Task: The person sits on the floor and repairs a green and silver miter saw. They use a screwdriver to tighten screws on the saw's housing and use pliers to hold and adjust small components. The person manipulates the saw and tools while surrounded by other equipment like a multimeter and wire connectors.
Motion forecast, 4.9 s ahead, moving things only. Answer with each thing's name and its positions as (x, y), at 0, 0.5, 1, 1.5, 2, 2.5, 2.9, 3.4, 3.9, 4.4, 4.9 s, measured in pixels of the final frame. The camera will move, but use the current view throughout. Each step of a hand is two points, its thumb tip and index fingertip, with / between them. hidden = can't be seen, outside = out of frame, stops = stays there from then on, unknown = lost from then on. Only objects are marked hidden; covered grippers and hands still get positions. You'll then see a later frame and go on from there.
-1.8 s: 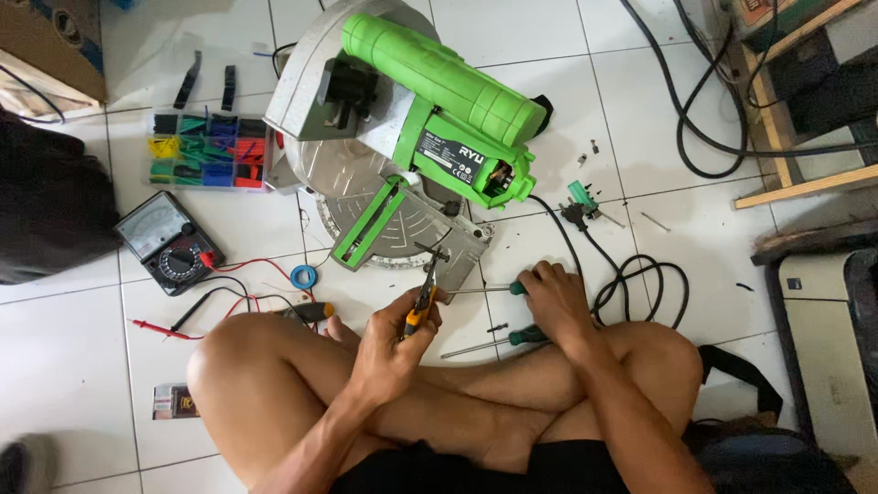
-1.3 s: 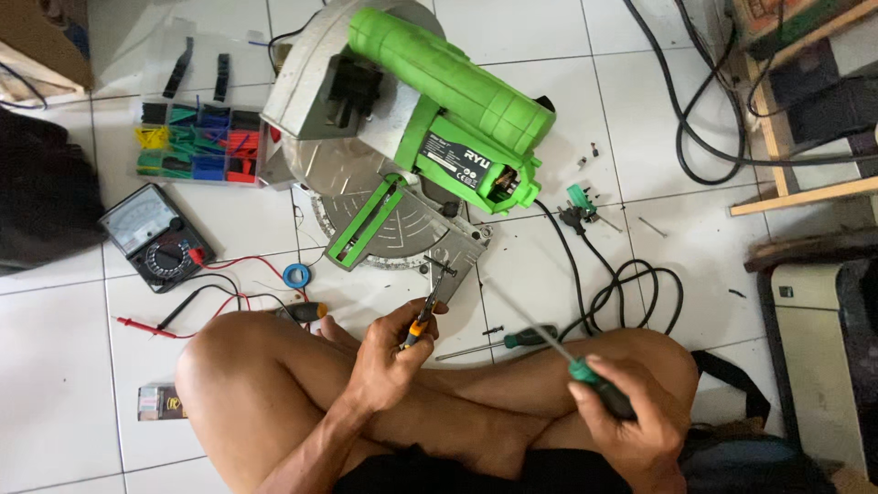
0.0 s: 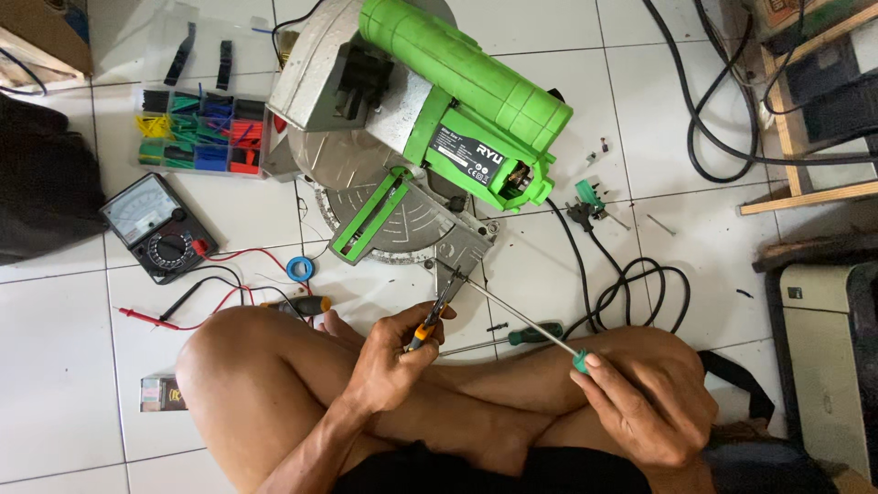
right hand: (574, 366)/(592, 357) (571, 368)/(604, 363) (557, 377)/(604, 360) (569, 372)/(605, 363) (581, 374)/(604, 357) (599, 363)/(595, 360) (587, 370)/(590, 353) (582, 364)/(590, 347) (560, 372)/(607, 354) (576, 371)/(603, 354) (593, 364)/(590, 366)

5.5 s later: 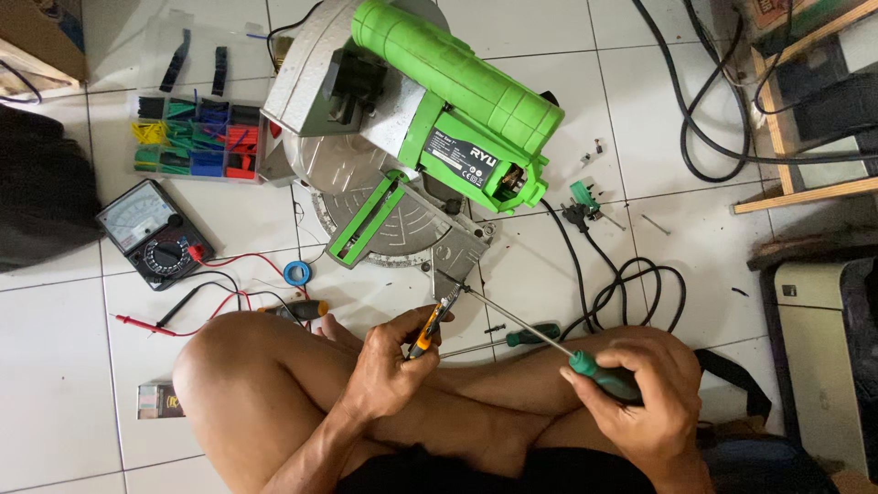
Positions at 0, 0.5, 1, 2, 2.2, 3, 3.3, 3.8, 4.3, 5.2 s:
green-handled screwdriver: (560, 347) (560, 346) (558, 347) (558, 345) (557, 348) (569, 326) (524, 305) (562, 313) (542, 325) (545, 345)
orange and black pliers: (432, 324) (432, 324) (434, 325) (432, 325) (433, 324) (453, 334) (461, 337) (480, 329) (488, 334) (488, 334)
long dark screw: (456, 281) (456, 283) (457, 285) (455, 284) (453, 282) (481, 292) (495, 294) (528, 300) (513, 313) (458, 261)
left hand: (428, 355)/(446, 324) (426, 355)/(440, 322) (429, 359)/(442, 314) (425, 357)/(442, 317) (426, 357)/(443, 318) (446, 364)/(468, 332) (450, 369)/(466, 354) (490, 357)/(473, 308) (512, 304)/(518, 308) (448, 259)/(458, 249)
right hand: (563, 366)/(603, 360) (581, 367)/(593, 352) (592, 357)/(583, 347) (590, 356)/(584, 357) (561, 375)/(604, 353) (525, 326)/(539, 310) (508, 313)/(509, 300) (537, 315)/(536, 307) (528, 328)/(524, 315) (558, 369)/(561, 357)

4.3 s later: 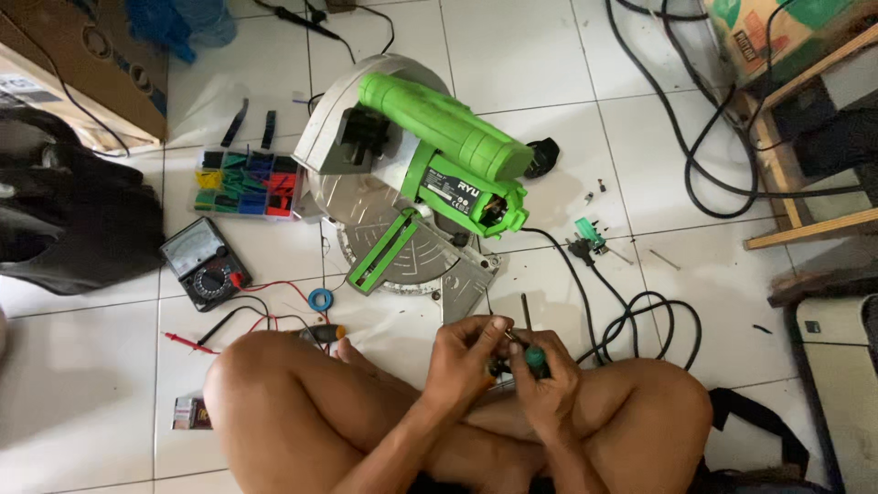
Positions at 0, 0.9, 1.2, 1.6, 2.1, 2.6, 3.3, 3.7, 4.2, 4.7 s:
green-handled screwdriver: (531, 343) (529, 358) (526, 357) (532, 324) (529, 275) (534, 271) (540, 259) (545, 253) (584, 235) (598, 219)
green and silver miter saw: (413, 181) (413, 181) (413, 181) (413, 181) (413, 181) (416, 172) (411, 174) (414, 173) (435, 192) (426, 198)
long dark screw: (505, 331) (455, 281) (456, 280) hidden hidden hidden hidden hidden hidden (463, 192)
left hand: (503, 322)/(511, 328) (445, 279)/(455, 271) (448, 276)/(456, 267) (467, 244)/(454, 231) (461, 206)/(463, 193) (468, 212)/(463, 203) (461, 204)/(458, 186) (471, 202)/(464, 184) (480, 222)/(499, 257) (468, 208)/(468, 191)
right hand: (517, 345)/(515, 333) (541, 381)/(544, 369) (535, 378)/(542, 362) (544, 344)/(547, 328) (538, 289)/(543, 274) (543, 283)/(546, 271) (546, 269)/(549, 255) (550, 264)/(553, 250) (587, 247)/(588, 229) (611, 238)/(609, 221)

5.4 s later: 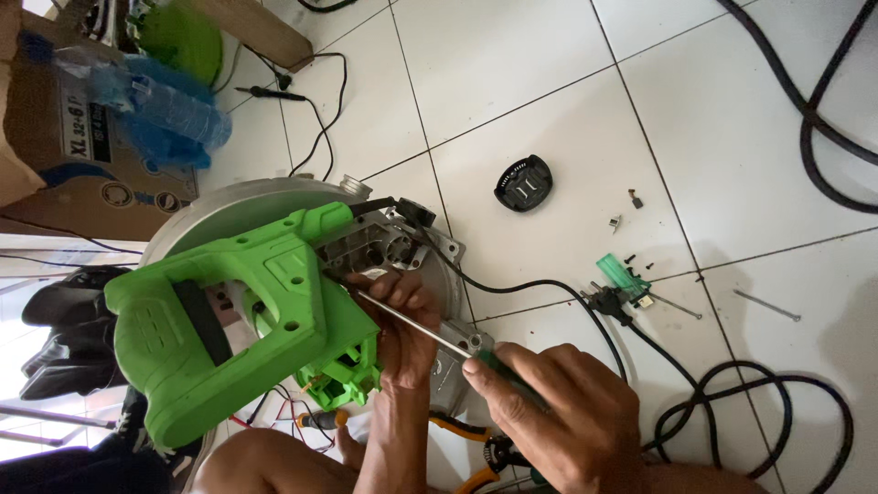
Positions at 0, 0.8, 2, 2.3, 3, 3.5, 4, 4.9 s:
green-handled screwdriver: (460, 351) (415, 349) (421, 350) (416, 345) (411, 346) (418, 346) (425, 336) (417, 340)
green and silver miter saw: (288, 302) (288, 307) (322, 292) (315, 290) (322, 285) (327, 284) (318, 285) (311, 293)
left hand: (358, 295)/(350, 280) (217, 380)/(289, 299) (287, 301)/(331, 266) (281, 298)/(326, 263) (287, 298)/(331, 263) (291, 299)/(343, 258) (285, 308)/(334, 265) (288, 309)/(319, 277)
right hand: (484, 383)/(471, 363) (421, 366)/(423, 341) (423, 376)/(443, 345) (408, 350)/(438, 329) (417, 368)/(428, 334) (433, 367)/(434, 350) (438, 351)/(449, 354) (424, 365)/(441, 347)

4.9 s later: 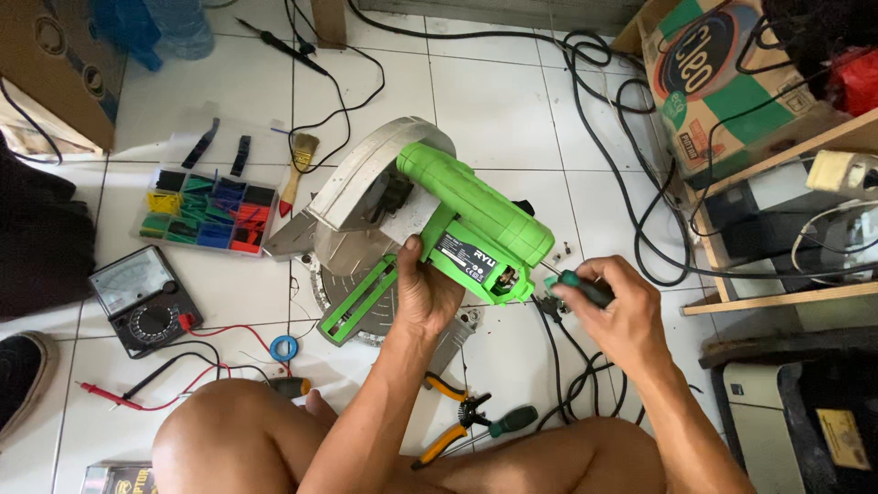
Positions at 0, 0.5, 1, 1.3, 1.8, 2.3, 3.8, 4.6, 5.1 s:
right hand: (561, 289)/(581, 277) (559, 284)/(571, 274) (568, 278)/(576, 280) (563, 285)/(581, 276) (563, 281)/(568, 274) (564, 288)/(583, 274) (579, 260)/(583, 259) (568, 284)/(587, 264) (571, 271)/(578, 281)

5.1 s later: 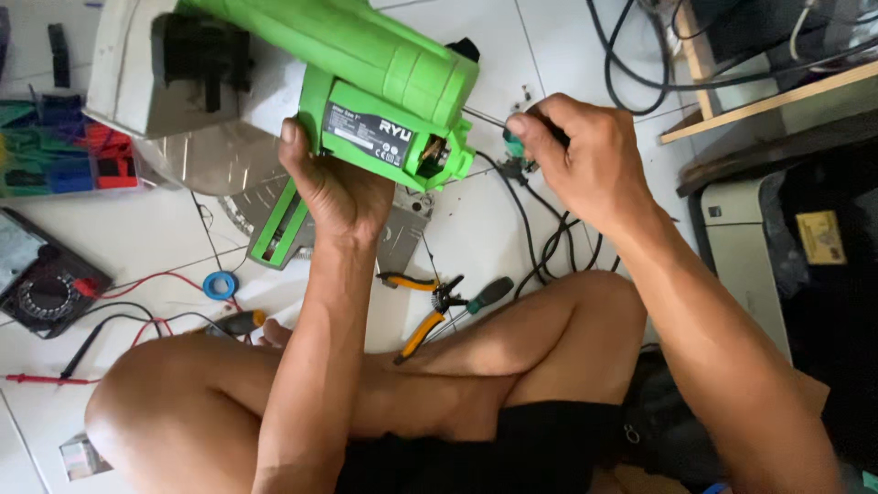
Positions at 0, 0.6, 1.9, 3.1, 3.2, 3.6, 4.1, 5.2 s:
green-handled screwdriver: (505, 125) (506, 129) (512, 221) (466, 256) (468, 253) (472, 267) (508, 247) (486, 273)
orange and black pliers: (434, 302) (434, 302) (434, 295) (442, 380) (445, 383) (408, 361) (397, 316) (390, 319)
green and silver miter saw: (302, 110) (302, 118) (296, 131) stops
long dark screw: hidden hidden hidden (456, 311) (456, 311) hidden hidden (437, 302)
left hand: (293, 130)/(324, 95) (294, 131)/(331, 90) (448, 318)/(453, 287) (451, 422)/(469, 389) (454, 431)/(474, 400) (421, 395)/(433, 332) (428, 327)/(417, 306) (419, 322)/(408, 291)
right hand: (516, 123)/(529, 135) (502, 143)/(529, 130) (512, 241)/(501, 228) (461, 295)/(456, 287) (468, 281)/(460, 285) (440, 311)/(465, 303) (471, 278)/(478, 275) (455, 305)/(454, 303)

